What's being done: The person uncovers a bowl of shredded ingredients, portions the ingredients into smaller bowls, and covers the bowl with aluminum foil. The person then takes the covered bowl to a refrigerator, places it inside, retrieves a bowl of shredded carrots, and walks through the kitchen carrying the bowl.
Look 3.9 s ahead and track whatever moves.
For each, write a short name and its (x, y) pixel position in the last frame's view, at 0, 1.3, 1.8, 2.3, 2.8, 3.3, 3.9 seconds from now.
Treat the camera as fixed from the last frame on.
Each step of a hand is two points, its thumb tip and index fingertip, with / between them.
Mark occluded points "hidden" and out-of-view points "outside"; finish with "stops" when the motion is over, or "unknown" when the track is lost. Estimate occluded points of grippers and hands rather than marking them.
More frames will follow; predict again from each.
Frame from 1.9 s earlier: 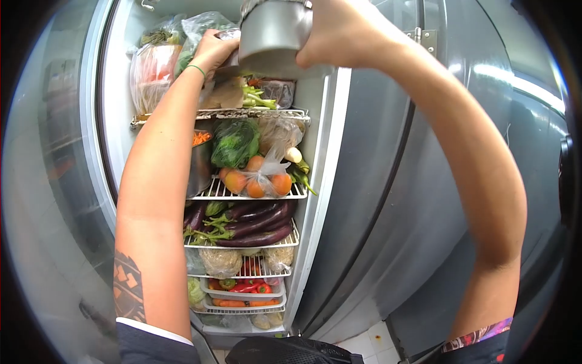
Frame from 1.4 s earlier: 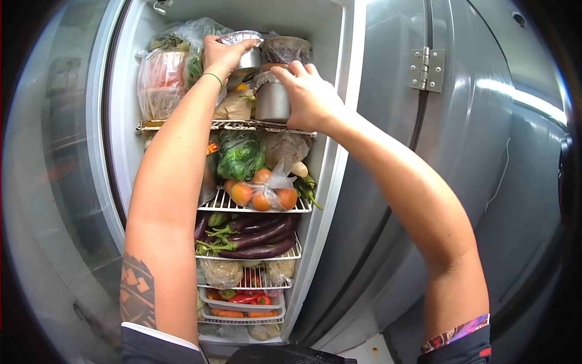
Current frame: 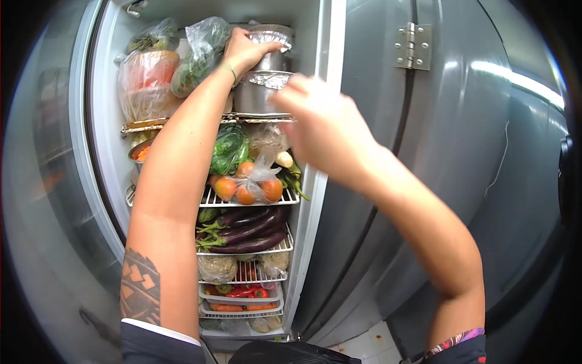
clear bag of dark greens: (200, 55) (220, 54) (220, 54) (207, 54) (201, 63) stops

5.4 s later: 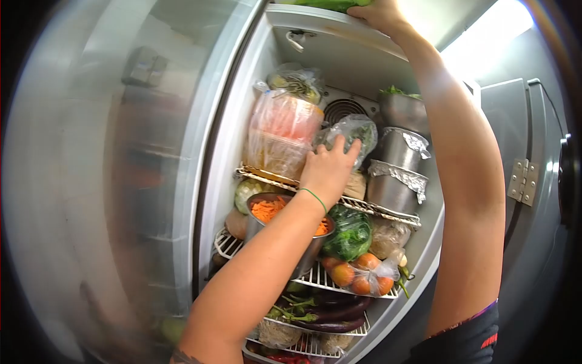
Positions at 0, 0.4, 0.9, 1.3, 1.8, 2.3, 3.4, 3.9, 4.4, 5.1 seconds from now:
clear bag of dark greens: (349, 138) (346, 123) (348, 97) (349, 78) (347, 97) (351, 100) hidden hidden (366, 133) (366, 133)
green bag of vegetables: (327, 4) (362, 61) (410, 134) (368, 157) (333, 164) (333, 165) (354, 168) stops
left hand: (335, 164)/(354, 139) (340, 131)/(347, 118) (375, 101)/(386, 86) (348, 92)/(359, 83) (337, 104)/(359, 95) (348, 106)/(360, 100) unknown
right hand: (345, 11)/(354, 4) (417, 28)/(420, 12) (440, 92)/(451, 84) (395, 111)/(392, 98) (346, 139)/(345, 128) (334, 136)/(342, 135) unknown

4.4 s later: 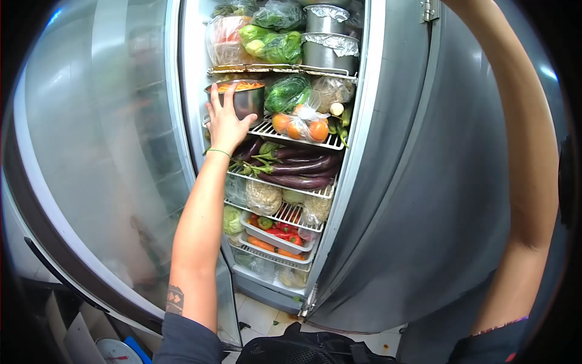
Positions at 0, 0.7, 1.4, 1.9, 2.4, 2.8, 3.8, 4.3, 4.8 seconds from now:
steel pot of shredded carrots: (238, 100) (242, 95) (222, 111) (310, 344) outside hidden hidden hidden hidden
left hand: (251, 115)/(235, 82) (256, 107)/(240, 83) (237, 123)/(211, 129) outside outside unknown

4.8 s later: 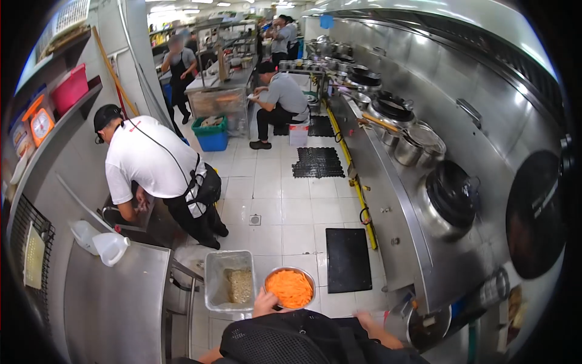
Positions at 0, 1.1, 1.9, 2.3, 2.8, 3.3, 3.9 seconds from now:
steel pot of shredded carrots: (289, 289) (287, 120) (262, 98) (238, 88) (223, 85) (206, 97) (188, 99)
left hand: (287, 307)/(277, 303) (281, 124)/(280, 123) (252, 93)/(251, 91) (229, 135)/(228, 138) (241, 132)/(241, 134) (252, 133)/(254, 134) (199, 132)/(202, 134)
right hand: (352, 306)/(351, 309) (294, 120)/(300, 118) (268, 97)/(269, 96) (244, 86)/(246, 84) (227, 82)/(229, 80) (210, 93)/(210, 92) (192, 97)/(193, 95)

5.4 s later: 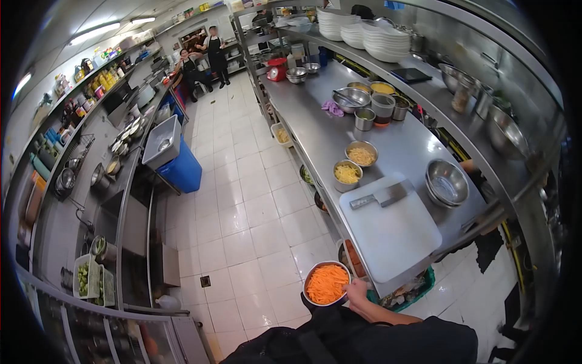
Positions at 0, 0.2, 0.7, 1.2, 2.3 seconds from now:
steel pot of shredded carrots: (326, 284) (302, 259) (275, 199) (282, 175) (252, 108)
left hand: (247, 329)/(248, 332) (238, 310)/(239, 312) (218, 270)/(220, 273) (193, 178)/(193, 179) (194, 74)/(192, 67)
right hand: (342, 285)/(348, 286) (317, 261)/(322, 260) (284, 203)/(288, 199) (285, 180)/(287, 180) (252, 110)/(254, 110)

